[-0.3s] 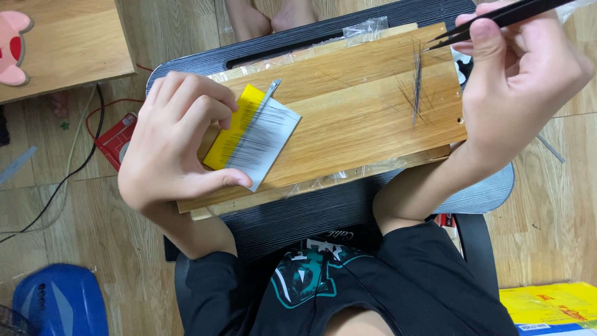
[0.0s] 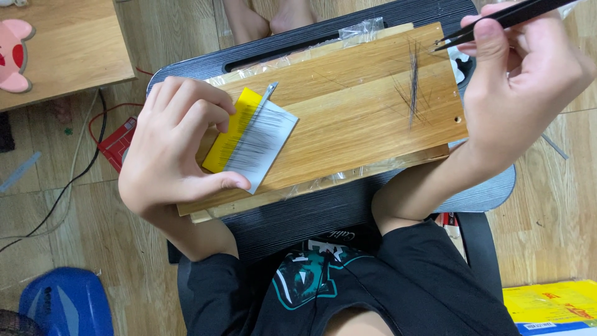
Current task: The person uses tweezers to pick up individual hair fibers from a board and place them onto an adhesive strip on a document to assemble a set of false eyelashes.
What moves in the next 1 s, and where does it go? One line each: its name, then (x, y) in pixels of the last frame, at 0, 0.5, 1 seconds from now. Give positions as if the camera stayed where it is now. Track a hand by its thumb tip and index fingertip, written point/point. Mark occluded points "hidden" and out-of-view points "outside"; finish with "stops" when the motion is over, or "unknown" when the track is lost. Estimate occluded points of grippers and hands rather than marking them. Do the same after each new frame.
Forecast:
black tweezers: (504, 19) (496, 17) (489, 18)
right hand: (491, 15)/(486, 12) (487, 8)/(480, 12) (485, 4)/(476, 21)

